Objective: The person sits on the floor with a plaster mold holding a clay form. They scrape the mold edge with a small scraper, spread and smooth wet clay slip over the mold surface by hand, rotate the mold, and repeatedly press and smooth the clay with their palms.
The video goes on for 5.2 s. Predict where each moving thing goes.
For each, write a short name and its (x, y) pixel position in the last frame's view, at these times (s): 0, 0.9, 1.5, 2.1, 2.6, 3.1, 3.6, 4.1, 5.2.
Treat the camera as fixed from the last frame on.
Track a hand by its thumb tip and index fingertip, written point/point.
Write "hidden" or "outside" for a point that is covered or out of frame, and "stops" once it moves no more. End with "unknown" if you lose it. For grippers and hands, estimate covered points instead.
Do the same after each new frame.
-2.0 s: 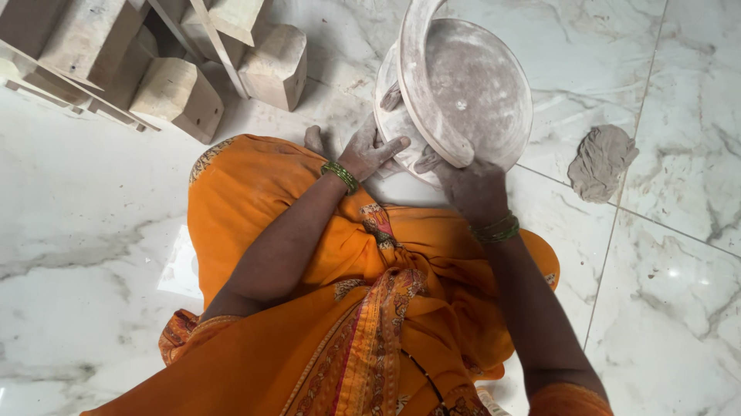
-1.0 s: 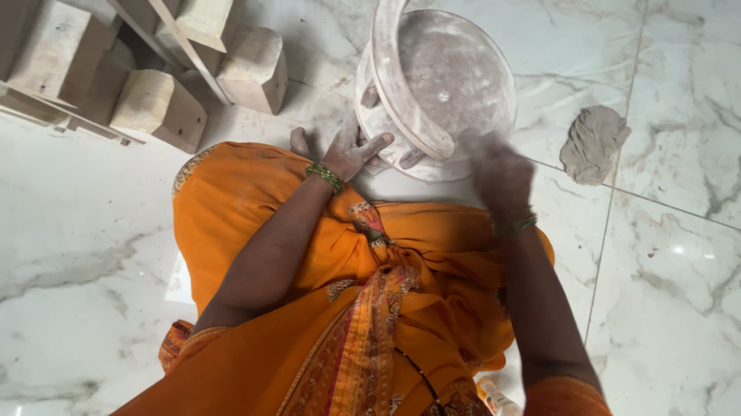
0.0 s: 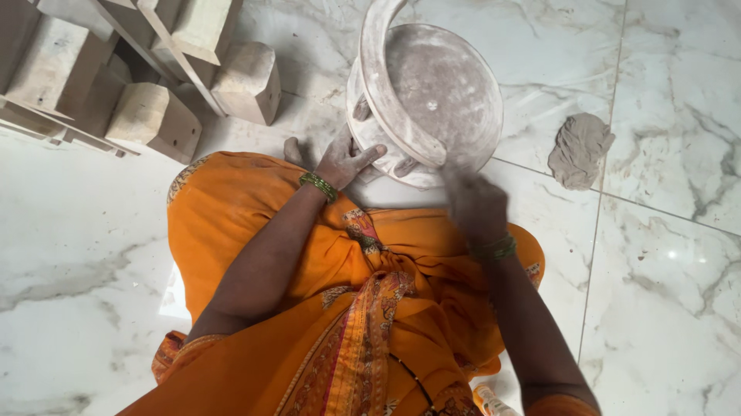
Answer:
small round dusty wooden seat with curved backrest: (430, 105) (425, 105) (411, 104) (411, 106) (419, 107) (420, 106) (413, 104) (410, 103) (425, 102)
small flat gray scraper pad: (450, 169) (505, 147) (492, 131) (498, 134) (444, 152) (457, 146) (434, 154) (433, 185) (397, 188)
left hand: (383, 149)/(366, 116) (376, 151)/(344, 121) (396, 178)/(371, 157) (347, 130)/(305, 98) (368, 151)/(355, 123) (367, 150)/(352, 120) (357, 148)/(347, 120) (354, 148)/(343, 122) (375, 154)/(366, 124)
right hand: (459, 169)/(455, 162) (506, 152)/(502, 142) (501, 137)/(492, 123) (502, 140)/(502, 126) (437, 153)/(442, 160) (458, 145)/(456, 144) (437, 158)/(440, 146) (456, 177)/(449, 165) (402, 197)/(399, 187)

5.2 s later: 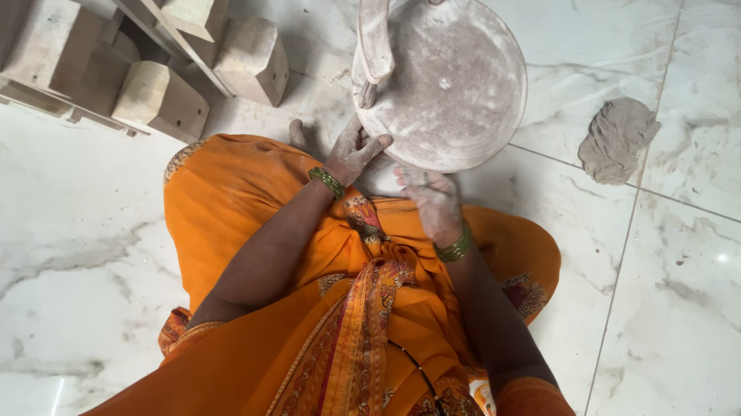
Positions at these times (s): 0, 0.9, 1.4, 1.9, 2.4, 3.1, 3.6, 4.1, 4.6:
small round dusty wooden seat with curved backrest: (443, 83) (444, 83) (444, 82) (441, 80) (425, 81) (423, 50) (425, 48) (431, 58) (435, 58)
small flat gray scraper pad: (411, 176) (433, 176) (402, 190) (495, 145) (482, 139) (469, 132) (466, 132) (461, 149) (445, 155)
left hand: (388, 138)/(381, 107) (389, 138)/(381, 108) (390, 136)/(384, 109) (385, 138)/(374, 117) (397, 149)/(342, 118) (359, 83)/(324, 45) (412, 79)/(409, 44) (421, 91)/(418, 62) (428, 91)/(424, 62)
right hand: (416, 185)/(413, 174) (426, 177)/(425, 169) (412, 200)/(396, 194) (507, 163)/(499, 153) (511, 116)/(484, 106) (464, 137)/(467, 123) (462, 136)/(462, 122) (457, 144)/(457, 133) (439, 153)/(443, 145)

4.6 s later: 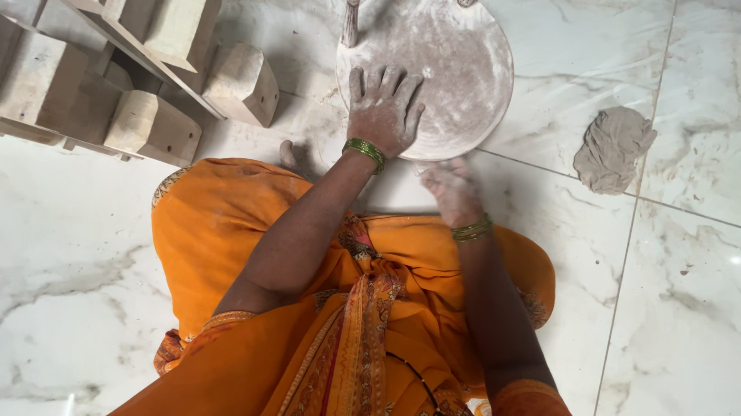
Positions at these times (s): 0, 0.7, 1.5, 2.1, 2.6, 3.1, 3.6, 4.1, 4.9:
small flat gray scraper pad: (440, 168) (460, 157) (410, 165) (440, 163) (449, 162) (442, 162) (461, 157) (459, 158) (472, 146)
left hand: (420, 105)/(415, 77) (416, 104)/(413, 77) (414, 103)/(411, 75) (412, 105)/(409, 78) (410, 106)/(408, 80) (409, 107)/(408, 81) (411, 106)/(409, 81) (410, 104)/(408, 79) (456, 149)/(486, 116)
right hand: (434, 166)/(438, 157) (451, 160)/(460, 138) (411, 172)/(404, 161) (445, 168)/(447, 151) (452, 168)/(451, 149) (444, 166)/(442, 145) (453, 156)/(463, 133) (455, 159)/(458, 137) (474, 145)/(473, 131)

